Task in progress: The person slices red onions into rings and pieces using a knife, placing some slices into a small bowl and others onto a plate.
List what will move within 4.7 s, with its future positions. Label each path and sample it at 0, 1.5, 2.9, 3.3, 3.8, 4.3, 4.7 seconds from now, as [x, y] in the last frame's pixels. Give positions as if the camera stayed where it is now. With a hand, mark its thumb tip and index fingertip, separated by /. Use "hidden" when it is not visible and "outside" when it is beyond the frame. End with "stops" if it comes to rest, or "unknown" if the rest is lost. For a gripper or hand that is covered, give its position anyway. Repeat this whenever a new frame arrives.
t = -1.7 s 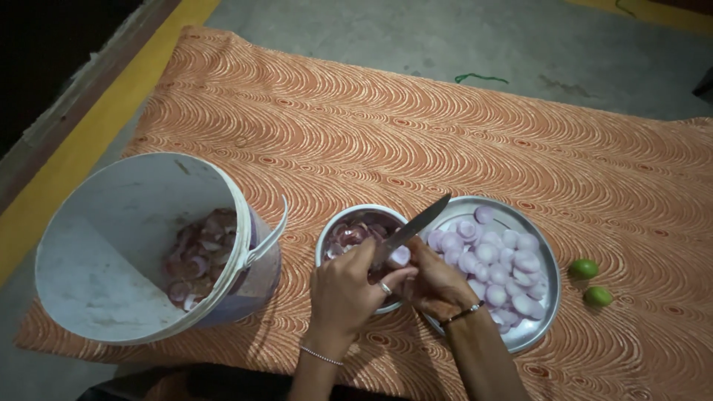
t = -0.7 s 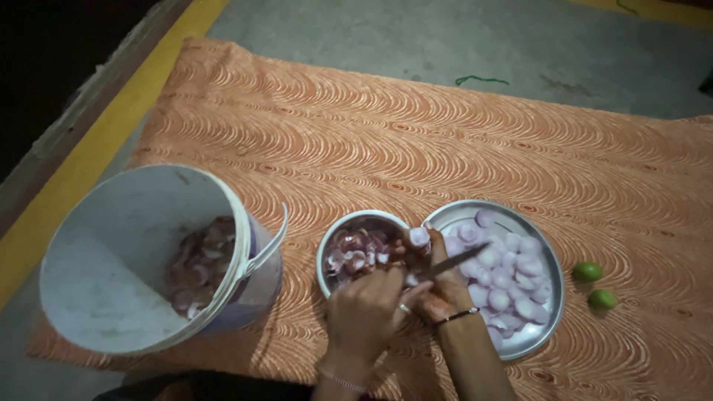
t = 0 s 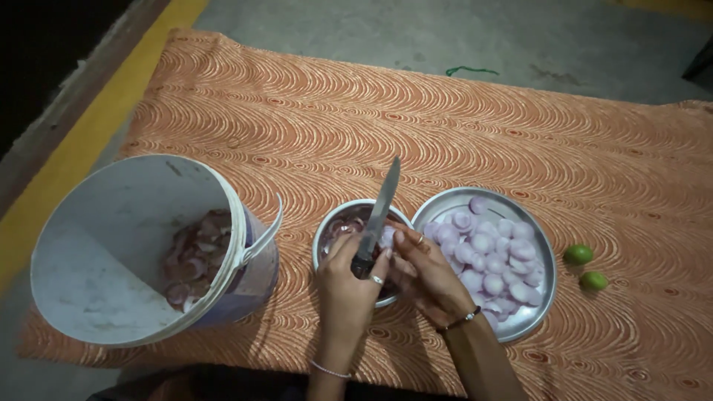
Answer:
kitchen knife with black handle: [375, 223] [355, 213] [354, 213] [389, 235] [397, 244] [395, 253] [388, 247]
small red onion piece: [387, 237] [376, 246] [370, 244] [387, 262] [389, 272] [389, 270] [384, 233]
left hand: [388, 252]/[371, 237] [377, 251]/[361, 244] [366, 256]/[354, 237] [402, 283]/[366, 251] [386, 282]/[362, 261] [393, 285]/[364, 261] [391, 264]/[365, 262]
right hand: [402, 238]/[386, 229] [384, 242]/[365, 232] [370, 257]/[363, 231] [386, 247]/[366, 244] [390, 256]/[368, 245] [390, 257]/[370, 249] [402, 229]/[389, 232]

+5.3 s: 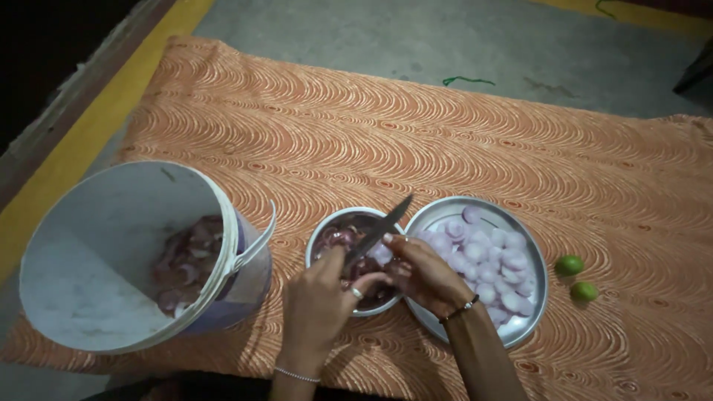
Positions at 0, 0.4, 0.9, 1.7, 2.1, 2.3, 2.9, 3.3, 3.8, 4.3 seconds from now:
kitchen knife with black handle: [371, 238] [385, 245] [384, 246] [354, 247] [323, 229] [335, 227] [329, 226] [322, 237] [331, 232] [341, 228]
small red onion piece: [381, 253] [376, 269] [374, 253] [374, 240] [372, 241] [358, 255] [354, 256] [346, 253] [350, 255] [354, 256]
left hand: [377, 278]/[347, 260] [383, 288]/[354, 266] [376, 270]/[353, 274] [352, 267]/[338, 272] [338, 255]/[327, 254] [358, 254]/[345, 247] [361, 261]/[347, 239] [352, 263]/[344, 240] [360, 272]/[344, 245] [360, 273]/[348, 246]
right hand: [390, 235]/[377, 244] [384, 250]/[372, 252] [386, 240]/[369, 245] [396, 234]/[383, 233] [381, 239]/[364, 231] [367, 255]/[347, 241] [367, 257]/[360, 226] [365, 255]/[353, 239] [365, 261]/[354, 238] [363, 263]/[359, 242]

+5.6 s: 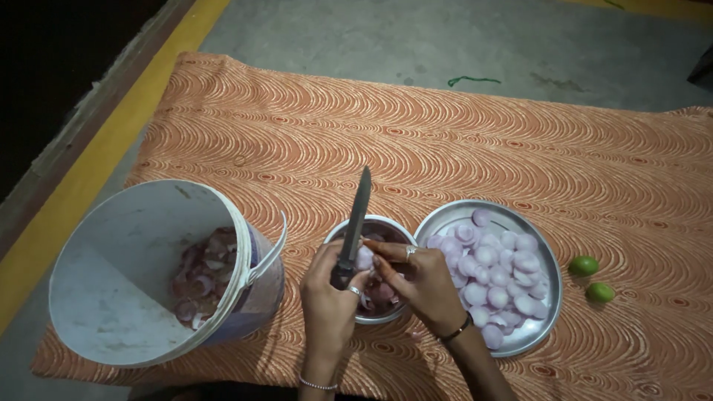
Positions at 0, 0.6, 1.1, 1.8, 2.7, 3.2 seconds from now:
kitchen knife with black handle: [353, 232] [354, 230] [360, 230] [355, 231] [364, 233] [337, 235]

